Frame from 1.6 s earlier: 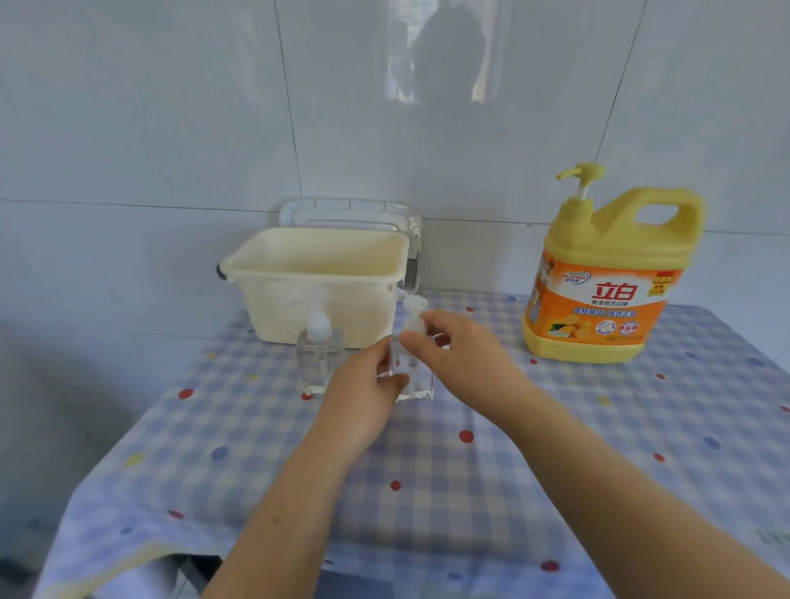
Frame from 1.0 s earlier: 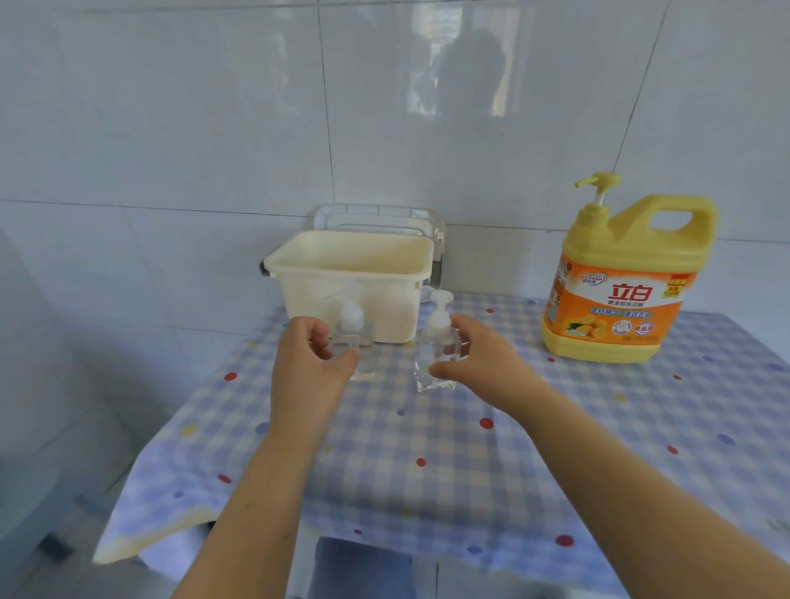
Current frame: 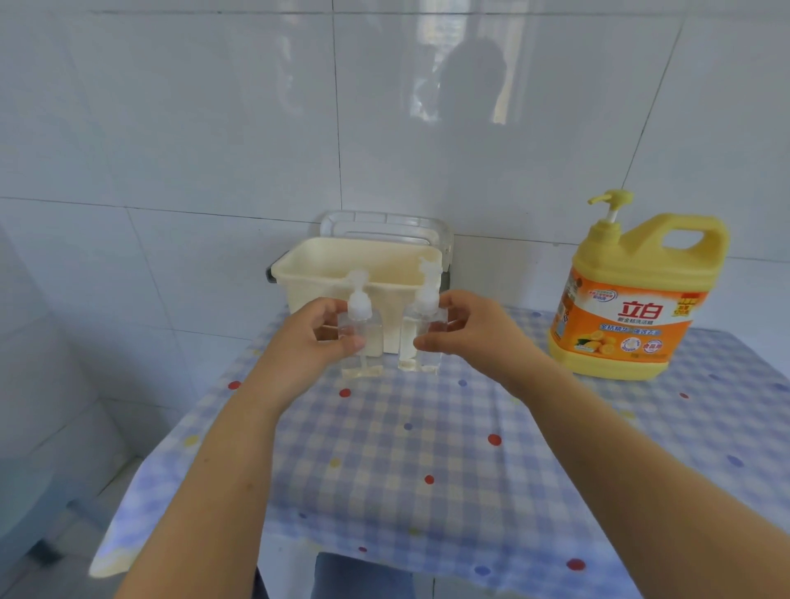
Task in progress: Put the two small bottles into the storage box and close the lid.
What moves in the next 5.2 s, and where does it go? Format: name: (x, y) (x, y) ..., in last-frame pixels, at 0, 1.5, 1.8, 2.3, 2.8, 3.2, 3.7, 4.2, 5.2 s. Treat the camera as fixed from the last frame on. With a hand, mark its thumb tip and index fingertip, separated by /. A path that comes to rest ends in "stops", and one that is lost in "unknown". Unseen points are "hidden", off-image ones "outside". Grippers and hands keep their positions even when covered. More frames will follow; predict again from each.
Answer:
small clear pump bottle: (360, 337) (352, 278) (352, 279) (346, 278) (346, 278) (346, 278) (346, 278) (346, 278) hidden
small clear pump bottle: (423, 331) (382, 279) (380, 281) (384, 281) (384, 281) (384, 281) (384, 281) (384, 281) hidden
white box lid with grey handle: (385, 230) (385, 230) (385, 230) (385, 230) (387, 229) (389, 232) (384, 218) (368, 200) (357, 254)
left hand: (364, 337)/(358, 307) (344, 287)/(346, 278) (342, 290)/(348, 279) (357, 266)/(351, 243) (347, 208)/(324, 203) (340, 218)/(327, 215) (327, 194)/(318, 198) (292, 159)/(294, 178) (279, 255)/(286, 242)
right hand: (413, 341)/(422, 312) (377, 289)/(383, 280) (379, 290)/(383, 285) (398, 258)/(392, 249) (439, 228)/(440, 213) (447, 238)/(452, 228) (443, 214)/(457, 182) (419, 189)/(435, 170) (389, 257)/(393, 244)

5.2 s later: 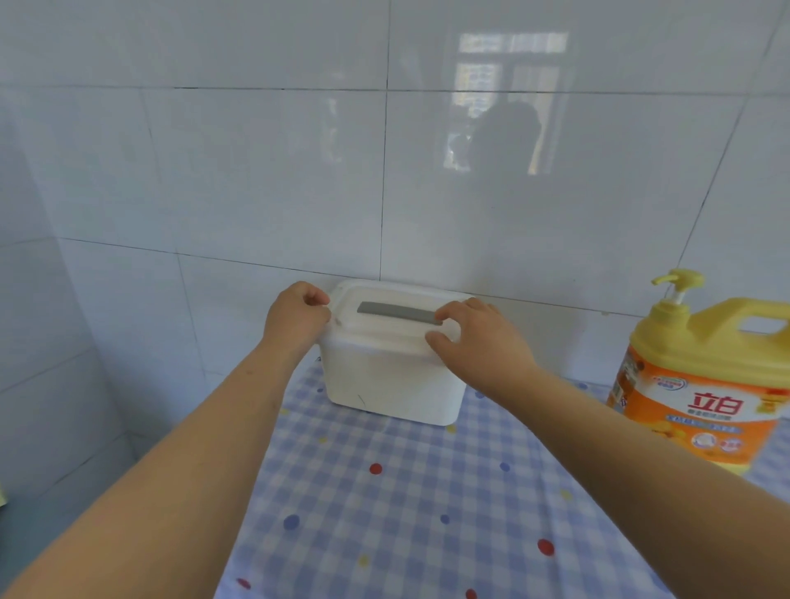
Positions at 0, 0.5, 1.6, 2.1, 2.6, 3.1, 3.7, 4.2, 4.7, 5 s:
left hand: (318, 314)/(325, 301) (329, 304)/(317, 304) (333, 310)/(328, 307) (332, 304)/(329, 302) (362, 291)/(365, 278) (443, 299)/(457, 298) (445, 313)/(467, 313) (446, 317)/(467, 315) (444, 317)/(465, 317) (429, 312)/(445, 307)
right hand: (431, 327)/(435, 311) (366, 296)/(367, 282) (360, 305)/(367, 311) (361, 306)/(369, 317) (428, 290)/(419, 273) (469, 314)/(495, 317) (461, 344)/(472, 354) (461, 343)/(473, 354) (462, 339)/(476, 349) (462, 329)/(468, 304)

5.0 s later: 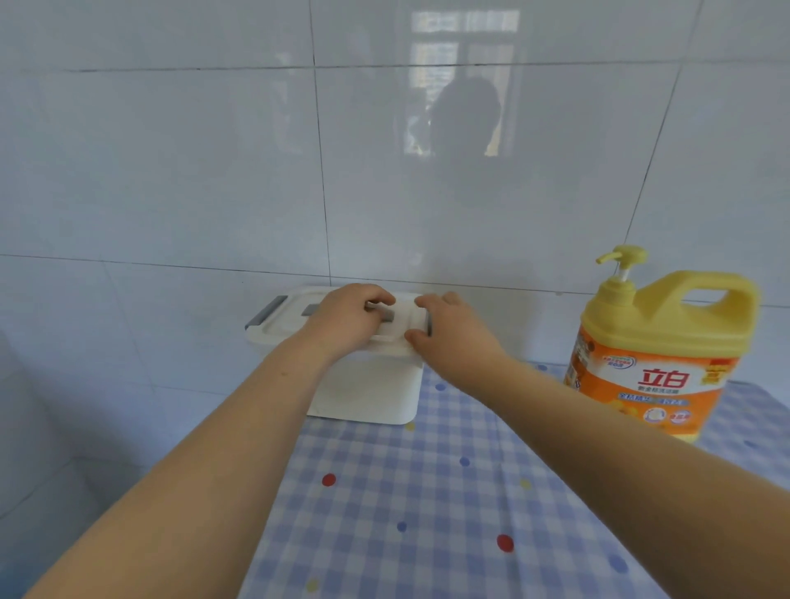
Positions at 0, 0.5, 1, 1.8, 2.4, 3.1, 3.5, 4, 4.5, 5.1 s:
white box lid with grey handle: (343, 319) (347, 318) (364, 317) (465, 319) (475, 316) stops
cream plastic storage box: (358, 380) (349, 375) (365, 375) (458, 373) stops
large yellow detergent jug: (660, 358) (660, 358) (660, 358) (660, 358) (660, 358) (660, 358) (640, 357) (641, 351) (643, 333) (637, 319)
left hand: (377, 308)/(395, 301) (314, 346)/(319, 331) (343, 351)/(343, 334) (456, 345)/(453, 330) (465, 341)/(461, 325) (569, 398)/(566, 376) (598, 414)/(579, 396) (607, 400)/(589, 389) (612, 378)/(590, 369) (608, 362)/(587, 357)
right hand: (410, 324)/(417, 296) (351, 344)/(357, 332) (382, 342)/(379, 336) (494, 341)/(492, 336) (513, 343)/(503, 331) (676, 379)/(682, 374) (703, 399)/(733, 384) (686, 399)/(698, 380) (677, 376)/(682, 372) (671, 360)/(674, 358)

